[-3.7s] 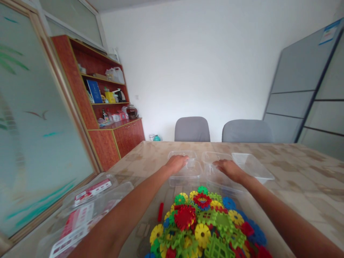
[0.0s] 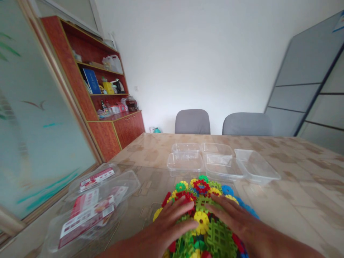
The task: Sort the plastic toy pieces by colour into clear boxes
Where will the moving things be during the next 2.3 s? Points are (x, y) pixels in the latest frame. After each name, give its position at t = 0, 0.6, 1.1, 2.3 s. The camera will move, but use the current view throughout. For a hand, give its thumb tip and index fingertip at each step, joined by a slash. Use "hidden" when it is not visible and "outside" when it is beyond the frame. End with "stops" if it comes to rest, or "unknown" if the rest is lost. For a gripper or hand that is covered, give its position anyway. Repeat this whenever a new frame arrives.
left hand: outside/(199, 226) (187, 249)/(190, 208) outside/(202, 231) (188, 196)/(196, 183)
right hand: outside/(209, 207) (221, 227)/(212, 184) (220, 245)/(199, 209) (215, 193)/(201, 186)

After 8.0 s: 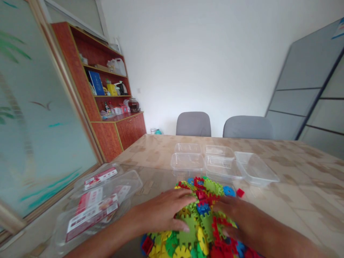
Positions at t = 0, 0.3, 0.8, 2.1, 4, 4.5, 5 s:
light green toy piece: hidden hidden hidden (185, 231) (186, 234) (185, 232) (183, 158)
light green square toy piece: hidden hidden (218, 234) (220, 222) (218, 222) (216, 221) (218, 206)
left hand: (190, 235)/(201, 200) (188, 216)/(198, 193) (181, 220)/(195, 191) (183, 251)/(196, 215) (184, 256)/(200, 218) (180, 248)/(196, 218) (180, 168)/(186, 157)
right hand: (225, 225)/(212, 210) (221, 218)/(217, 220) (221, 221)/(211, 210) (226, 215)/(225, 216) (227, 210)/(226, 212) (227, 245)/(206, 209) (227, 220)/(209, 192)

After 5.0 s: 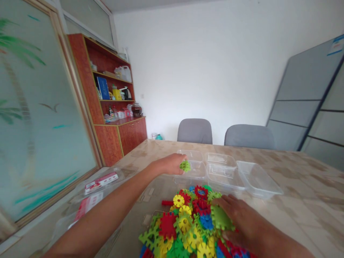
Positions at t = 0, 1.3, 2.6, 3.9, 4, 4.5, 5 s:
light green toy piece: (185, 166) (181, 178) stops
light green square toy piece: (221, 217) (192, 175) (195, 175) stops
left hand: (183, 175)/(189, 165) (174, 170)/(178, 167) (200, 254)/(212, 229) (203, 217)/(212, 208) (204, 221)/(212, 210) (200, 218)/(200, 212) (198, 215)/(198, 208)
right hand: (231, 234)/(212, 202) (196, 172)/(192, 163) unknown

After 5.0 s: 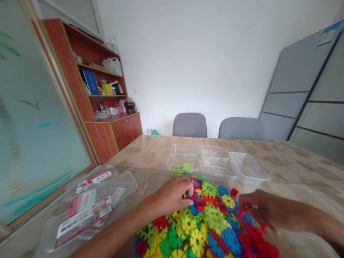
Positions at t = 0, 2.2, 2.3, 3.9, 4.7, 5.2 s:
red toy piece: hidden hidden hidden (209, 214) (187, 171) (178, 155)
bunch of red toy pieces: hidden hidden hidden (227, 219) (222, 219) (219, 215)
left hand: (191, 205)/(191, 199) (200, 223)/(209, 200) (200, 222)/(209, 198) (207, 232)/(215, 199) unknown

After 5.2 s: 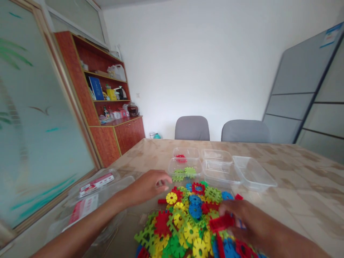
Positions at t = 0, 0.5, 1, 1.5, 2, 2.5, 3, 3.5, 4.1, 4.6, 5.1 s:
bunch of red toy pieces: (223, 223) (208, 211) (208, 220) (218, 249) (211, 233) (214, 224) (214, 211) (206, 188) (194, 189) (193, 188) (201, 181)
bunch of red toy pieces: (162, 223) (162, 220) (163, 212) (173, 222) (174, 212) (175, 205) (175, 199) (170, 203) (166, 214) (167, 217) (175, 175)
left hand: (168, 186)/(172, 186) (163, 236)/(170, 213) (166, 211)/(178, 206) (169, 219)/(183, 222) (170, 198)/(180, 192) (172, 203)/(174, 209) (175, 201)/(177, 202) (173, 212)/(178, 197) (173, 216)/(179, 207) (167, 232)/(182, 210) (176, 180)/(179, 178)
right hand: (231, 228)/(221, 219) (215, 219)/(208, 213) (219, 229)/(212, 223) outside/(214, 241) (220, 245)/(207, 228) (221, 232)/(208, 220) (219, 215)/(211, 211) (210, 191)/(208, 193) (200, 193)/(195, 187) (199, 193)/(196, 189) (204, 187)/(199, 185)

